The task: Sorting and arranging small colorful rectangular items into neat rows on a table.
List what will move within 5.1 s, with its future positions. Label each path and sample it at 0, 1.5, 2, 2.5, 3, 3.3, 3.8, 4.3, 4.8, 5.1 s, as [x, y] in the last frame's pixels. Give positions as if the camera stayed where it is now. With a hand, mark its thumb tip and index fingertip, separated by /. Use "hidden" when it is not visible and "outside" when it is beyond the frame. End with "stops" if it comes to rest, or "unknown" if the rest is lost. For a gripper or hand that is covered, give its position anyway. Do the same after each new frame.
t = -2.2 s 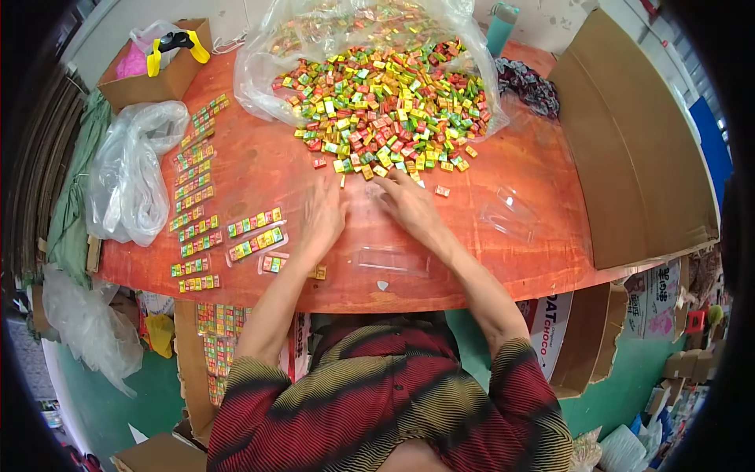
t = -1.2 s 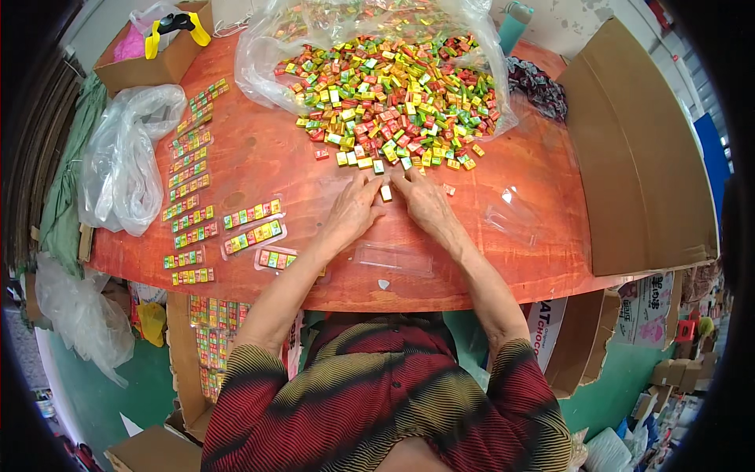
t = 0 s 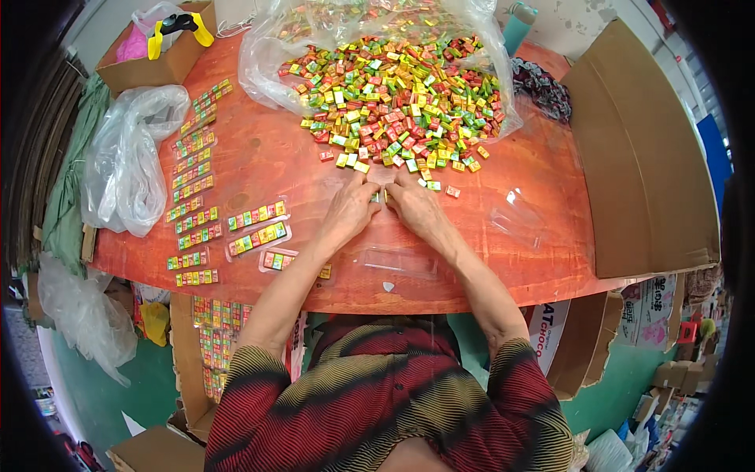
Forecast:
row of colorful wrapped candies: [380, 196] [375, 203] [393, 203] [397, 202] [406, 203] [407, 202] [408, 203] [402, 204] [399, 204] [395, 200]
left hand: [379, 212]/[380, 186] [380, 217]/[382, 191] [391, 217]/[392, 197] [393, 212]/[393, 196] [396, 216]/[399, 198] [397, 212]/[400, 195] [398, 215]/[401, 197] [391, 217]/[397, 195] [385, 213]/[397, 192] [372, 200]/[387, 180]
right hand: [397, 201]/[394, 194] [390, 212]/[387, 194] [412, 209]/[411, 193] [424, 199]/[421, 187] [451, 199]/[447, 187] [431, 209]/[435, 190] [430, 211]/[430, 190] [416, 220]/[415, 196] stops

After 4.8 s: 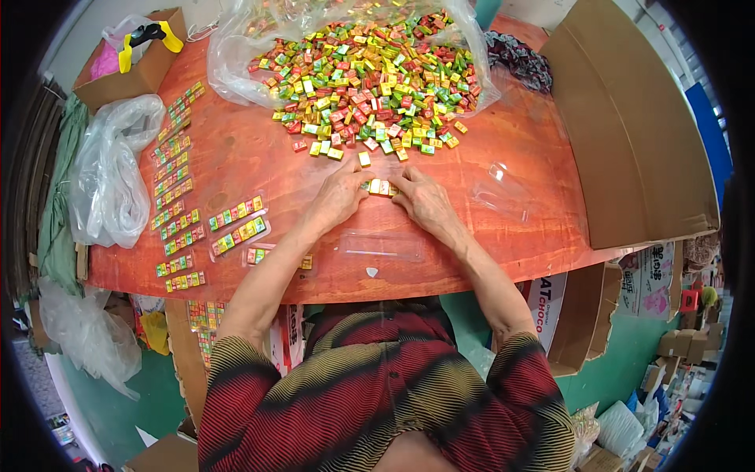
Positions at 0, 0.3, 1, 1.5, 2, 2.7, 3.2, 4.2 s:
clear plastic tray: [381, 245] [381, 245] [381, 245] [381, 245] [380, 245] [375, 244] [368, 240] [346, 239]
row of colorful wrapped candies: [380, 186] [375, 183] [385, 187] [383, 186] [383, 240] [377, 241] [369, 239] [349, 238]
left hand: [366, 197]/[377, 174] [352, 184]/[365, 164] [372, 195]/[379, 179] [374, 193]/[381, 177] [372, 260]/[370, 233] [385, 280]/[371, 235] [380, 277]/[362, 232] [365, 275]/[347, 235]
right hand: [399, 201]/[394, 181] [398, 198]/[393, 180] [405, 204]/[399, 182] [399, 198]/[398, 181] [406, 262]/[404, 240] unknown

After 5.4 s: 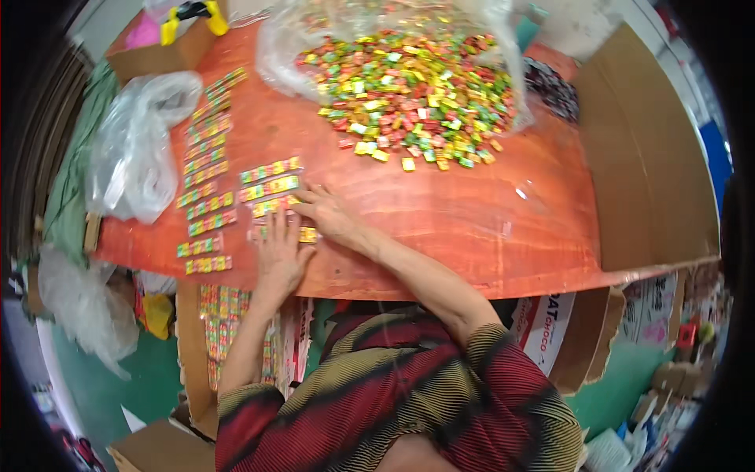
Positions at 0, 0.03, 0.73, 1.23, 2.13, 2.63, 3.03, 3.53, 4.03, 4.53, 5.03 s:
clear plastic tray: [275, 205] [275, 200] [276, 182] stops
clear tray filled with candies: [284, 234] [283, 228] [277, 210] stops
clear plastic tray: hidden hidden [419, 235] [405, 251] stops
row of colorful wrapped candies: [275, 205] [275, 200] [276, 182] stops
row of colorful wrapped candies: hidden hidden hidden hidden hidden hidden hidden hidden hidden [377, 193] [404, 191]
left hand: [320, 250]/[301, 215] [317, 245]/[298, 210] [385, 166]/[380, 140] [402, 192]/[407, 166] [381, 198]/[379, 179] [363, 198]/[364, 183] [356, 194]/[360, 176] [357, 193]/[359, 171] [376, 208]/[377, 195] [379, 206]/[377, 190] [411, 211]/[414, 176]
right hand: [313, 220]/[301, 205] [312, 217]/[300, 202] [425, 253]/[425, 241] [423, 225]/[421, 210] [414, 169]/[417, 163] [400, 175]/[400, 169] [376, 197]/[381, 181] [398, 194]/[399, 179] [413, 197]/[419, 182] [397, 195]/[397, 188] [425, 200]/[427, 178]

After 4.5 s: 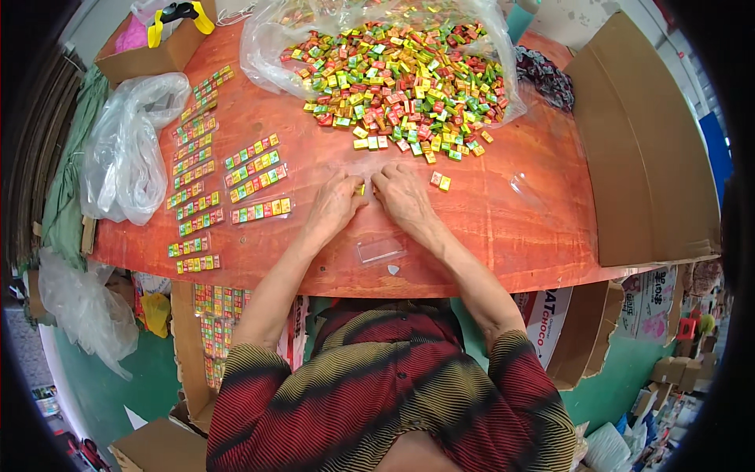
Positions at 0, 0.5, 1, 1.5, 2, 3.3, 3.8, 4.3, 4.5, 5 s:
row of colorful wrapped candies: [361, 189] [389, 186] [410, 197] [396, 196] [410, 198] [420, 197] [421, 197] [414, 196] [416, 195] [421, 197]
left hand: [363, 202]/[362, 186] [396, 206]/[398, 169] [404, 208]/[408, 187] [394, 209]/[395, 187] [407, 212]/[410, 190] [414, 206]/[415, 189] [411, 208]/[413, 191] [400, 213]/[406, 188] [392, 212]/[403, 186] [390, 209]/[402, 189]
right hand: [382, 190]/[381, 183] [410, 193]/[411, 172] [426, 198]/[429, 179] [410, 197]/[415, 184] [418, 209]/[420, 185] [435, 184]/[433, 161] [441, 212]/[447, 185] [430, 214]/[428, 186] [432, 215]/[432, 187] [427, 265]/[424, 249]

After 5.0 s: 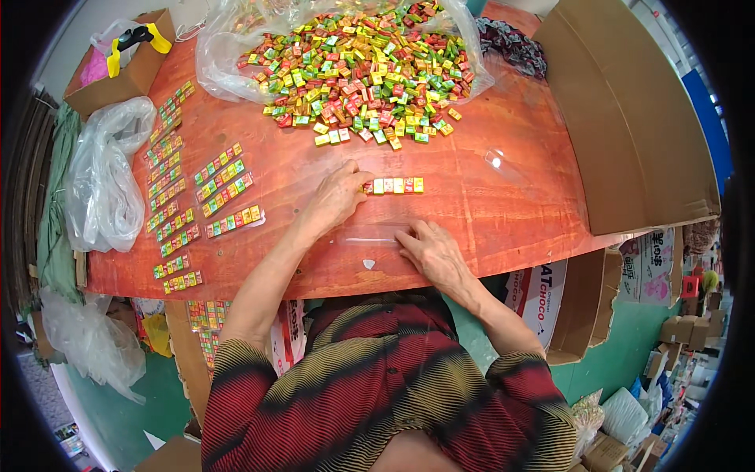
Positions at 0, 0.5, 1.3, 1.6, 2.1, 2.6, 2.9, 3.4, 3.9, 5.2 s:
clear plastic tray: [375, 234] [376, 233] [376, 233] [376, 233] [379, 232] [377, 230] [378, 227] [293, 241] [257, 238] [257, 238]
clear plastic tray: [504, 166] [504, 166] [504, 166] [504, 166] [504, 166] [504, 166] [504, 166] [510, 187] [377, 226] [370, 247]
row of colorful wrapped candies: [393, 185] [389, 187] [389, 186] [388, 186] [383, 229] [381, 229] [381, 228] [293, 241] [257, 238] [257, 238]
left hand: [364, 201]/[374, 179] [375, 202]/[377, 174] [374, 205]/[376, 171] [381, 199]/[385, 177] [376, 246]/[370, 219] [386, 274]/[365, 224] [385, 270]/[374, 223] [325, 252]/[318, 220] [349, 221]/[348, 192] [357, 195]/[354, 173]
right hand: [408, 254]/[403, 238] [409, 206]/[409, 168] [407, 206]/[409, 167] [401, 198]/[397, 178] [397, 254]/[401, 224] [387, 284]/[406, 230] [385, 278]/[403, 225] [493, 193]/[495, 181] [400, 251]/[385, 237] [371, 189]/[363, 176]

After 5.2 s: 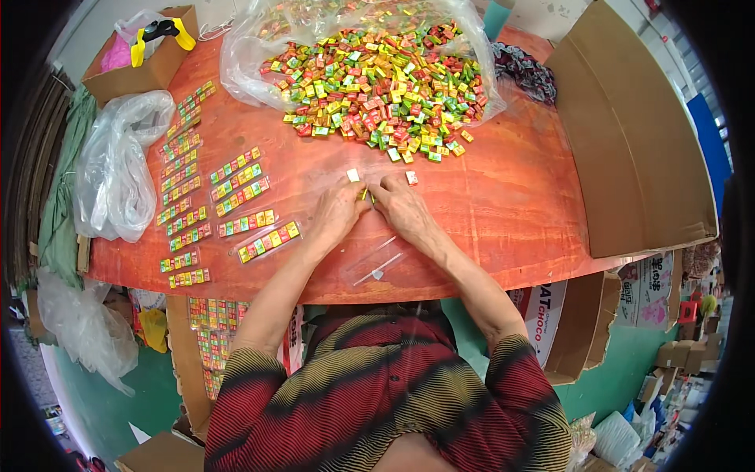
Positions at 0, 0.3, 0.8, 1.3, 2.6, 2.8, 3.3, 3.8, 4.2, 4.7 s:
short row of colorful wrapped candies: [366, 195] [381, 196] [394, 197] [396, 197] [391, 192] [396, 190] [389, 191] [355, 200] [378, 194] hidden
left hand: [368, 208]/[366, 186] [382, 215]/[378, 184] [395, 213]/[396, 184] [394, 211]/[393, 185] [390, 206]/[390, 186] [394, 204]/[394, 182] [381, 207]/[379, 184] [359, 212]/[353, 194] [377, 208]/[374, 190] [368, 207]/[362, 190]
right hand: [382, 203]/[375, 190] [416, 187]/[410, 169] [412, 200]/[415, 187] [423, 189]/[424, 174] [416, 206]/[420, 169] [408, 205]/[407, 177] [411, 191]/[409, 171] [354, 184]/[352, 169] [387, 157]/[389, 155] [361, 158]/[360, 153]

